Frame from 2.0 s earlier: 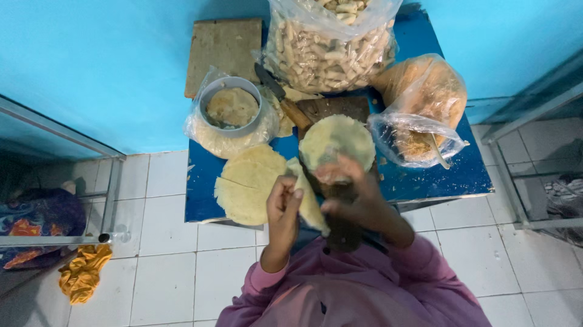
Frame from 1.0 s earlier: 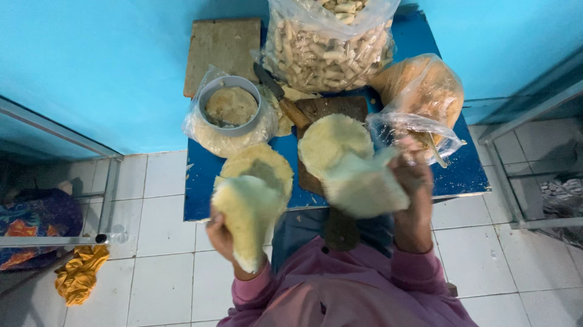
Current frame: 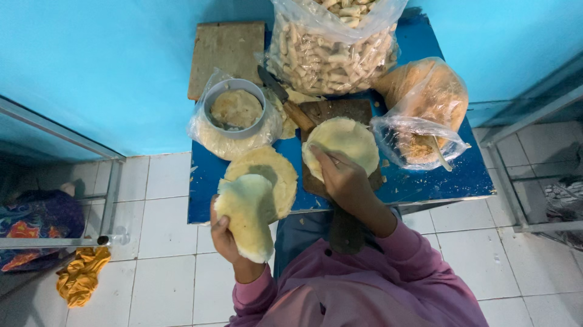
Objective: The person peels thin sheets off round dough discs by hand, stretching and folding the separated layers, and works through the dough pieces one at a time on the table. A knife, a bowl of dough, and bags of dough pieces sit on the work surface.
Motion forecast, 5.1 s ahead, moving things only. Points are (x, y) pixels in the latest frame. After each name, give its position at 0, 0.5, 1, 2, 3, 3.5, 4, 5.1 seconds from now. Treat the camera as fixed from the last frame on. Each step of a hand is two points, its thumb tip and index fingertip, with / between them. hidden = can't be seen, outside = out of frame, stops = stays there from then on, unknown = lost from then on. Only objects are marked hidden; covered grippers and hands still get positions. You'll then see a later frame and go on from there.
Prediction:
thin layered dough disc: (247, 214) (313, 194) (314, 197) (318, 210) (230, 221) (248, 218) (291, 206) (315, 195)
left hand: (223, 218)/(229, 193) (313, 202)/(311, 193) (320, 203)/(315, 200) (309, 216)/(307, 213) (203, 231)/(203, 207) (218, 220)/(230, 192) (282, 206)/(280, 203) (320, 205)/(315, 201)
right hand: (324, 165)/(315, 145) (318, 214)/(334, 175) (331, 205)/(338, 171) (323, 205)/(327, 159) (332, 149)/(339, 108) (334, 146)/(337, 117) (334, 174)/(337, 145) (328, 205)/(329, 165)

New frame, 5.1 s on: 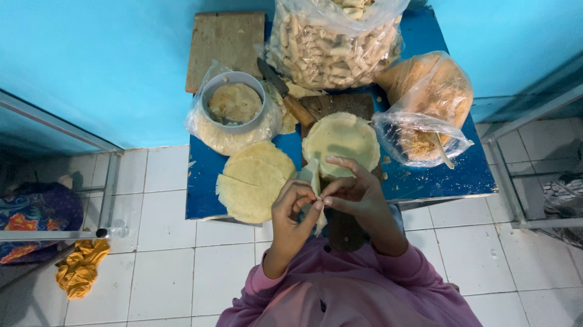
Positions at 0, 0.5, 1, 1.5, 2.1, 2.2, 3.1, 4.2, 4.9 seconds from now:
thin layered dough disc: (314, 191) (315, 191) (317, 192) (312, 193) (315, 196) (311, 200) (253, 213) (257, 211) (341, 149)
thin round dough sheet: hidden hidden hidden hidden hidden hidden (389, 197) (341, 145) hidden
left hand: (320, 201)/(314, 197) (318, 201)/(314, 198) (321, 209)/(316, 208) (306, 204)/(305, 200) (304, 204)/(306, 194) (328, 212)/(307, 200) (213, 211)/(225, 191) (237, 212)/(244, 192) (318, 146)/(312, 135)
right hand: (328, 201)/(329, 161) (326, 203)/(331, 160) (324, 203)/(328, 159) (323, 193)/(328, 153) (322, 201)/(331, 163) (317, 208)/(325, 170) (423, 181)/(431, 144) (322, 175)/(327, 140) (359, 140)/(369, 102)

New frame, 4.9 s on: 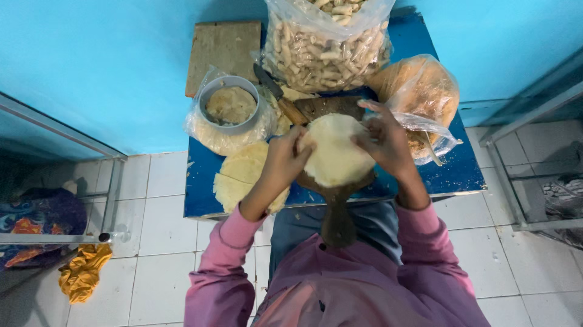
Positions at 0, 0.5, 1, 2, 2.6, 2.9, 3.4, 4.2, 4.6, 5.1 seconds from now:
grey-blue bowl of dough: (229, 104) (229, 104) (233, 104) (330, 141) (336, 148) stops
pale pile of separated dough sheets: (336, 151) (333, 147) (333, 147) (425, 141) (385, 126) (289, 98) (225, 123) (211, 112) stops
clear plastic wrapping bag: (227, 135) (227, 135) (227, 135) (227, 135) (232, 116) (209, 123) (180, 166) (217, 119) (232, 112) (235, 113)
left hand: (314, 147)/(308, 137) (298, 143)/(289, 126) (247, 135)/(217, 67) (327, 174)/(339, 101) (230, 91)/(201, 59) (177, 121)/(174, 119) (159, 165)/(155, 166) (196, 82)/(186, 87) (221, 63)/(207, 64) (247, 118)/(246, 95)
right hand: (354, 141)/(362, 104) (349, 133)/(356, 106) (332, 148)/(334, 96) (431, 133)/(437, 63) (397, 122)/(375, 45) (298, 86)/(260, 18) (233, 117)/(222, 86) (225, 125)/(219, 56) (266, 98)/(254, 44) (267, 98)/(257, 53)

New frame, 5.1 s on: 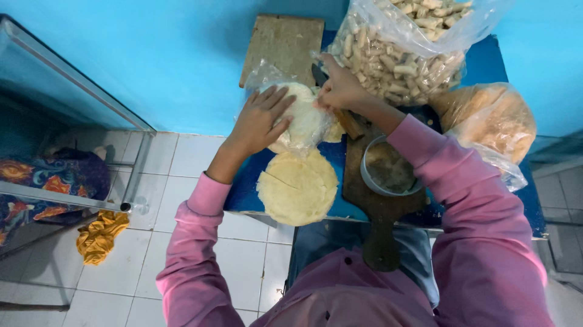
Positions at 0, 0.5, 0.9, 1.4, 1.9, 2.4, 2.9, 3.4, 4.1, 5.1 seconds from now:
grey-blue bowl of dough: (392, 166) (392, 166) (392, 166) (392, 166) (375, 151) (364, 116) stops
wooden-handled knife: (335, 104) (334, 94) (296, 111) stops
thick yellow stack of dough sheets: (297, 186) (297, 186) (297, 186) (297, 186) (297, 186) (297, 186) (295, 184) (315, 184) (371, 197) (358, 196)
clear plastic wrapping bag: (286, 113) (291, 117) (277, 120) stops
left hand: (293, 118)/(296, 94) (296, 111)/(308, 87) (268, 56)/(305, 78) (217, 40)/(276, 45) (242, 136)/(238, 117) (306, 143)/(308, 109) (302, 138)/(304, 99) (263, 204)/(301, 213) (354, 223)/(362, 190) (343, 208)/(347, 199)
right hand: (315, 101)/(314, 53) (333, 105)/(336, 51) (308, 130)/(305, 75) (306, 142)/(301, 81) (376, 183)/(369, 109) (348, 146)/(367, 86) (299, 213)/(269, 200) (346, 187)/(349, 157) (375, 223)/(400, 192) (387, 211)/(403, 181)

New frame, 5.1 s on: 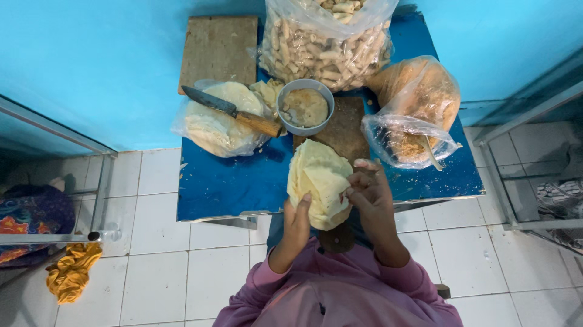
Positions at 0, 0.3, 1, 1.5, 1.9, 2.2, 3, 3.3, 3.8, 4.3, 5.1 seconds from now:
thick yellow stack of dough sheets: (318, 183) (321, 182) (288, 187) (244, 193) (257, 193) (297, 188) (307, 190) (306, 193) (304, 197) (264, 201) (238, 204)
thin dough sheet with small holes: hidden hidden (356, 189) (334, 149) (334, 149) (334, 149) (334, 149) (334, 149) (334, 149) (334, 149) hidden
thin round dough sheet: hidden hidden hidden hidden hidden hidden hidden hidden (324, 186) (359, 185) (340, 155)
left hand: (308, 198)/(312, 188) (325, 208)/(322, 193) (265, 196)/(262, 178) (216, 210)/(212, 184) (233, 207)/(226, 185) (275, 209)/(279, 183) (307, 213)/(292, 185) (305, 208)/(291, 185) (304, 202)/(293, 194) (230, 203)/(229, 195) (206, 211)/(205, 201)
right hand: (348, 192)/(358, 162) (326, 210)/(347, 158) (384, 171)/(394, 148) (333, 178)/(312, 159) (333, 187)/(322, 167) (307, 240)/(314, 201) (324, 202)/(334, 178) (326, 187)/(334, 159) (330, 180)/(348, 147) (397, 176)/(417, 139) (304, 159)/(299, 133)

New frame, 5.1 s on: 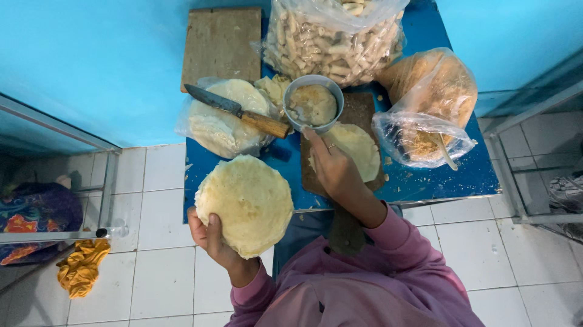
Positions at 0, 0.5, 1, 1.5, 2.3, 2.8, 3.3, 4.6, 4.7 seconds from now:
thick yellow stack of dough sheets: (244, 205) (256, 207) (263, 205) (268, 195) (266, 201) stops
thin dough sheet with small holes: hidden hidden hidden (389, 127) (273, 186) (262, 188) (266, 189) (344, 179) (346, 182)
thin round dough sheet: (349, 153) (334, 158) (361, 148) (354, 152) (347, 150) (348, 197) (340, 154) (340, 145) (340, 145)
left hand: (213, 213)/(211, 202) (226, 211)/(224, 206) (236, 201)/(236, 194) (242, 182)/(228, 169) (261, 184)/(253, 158) (330, 189)/(335, 176) (286, 163)/(285, 155) (318, 170)/(320, 168) (318, 169)/(321, 169)
right hand: (311, 157)/(306, 130) (356, 139)/(357, 111) (386, 127)/(398, 92) (414, 102)/(433, 76) (351, 133)/(355, 105) (379, 183)/(371, 150) (356, 131)/(359, 106) (367, 171)/(384, 139) (373, 171)/(388, 141)

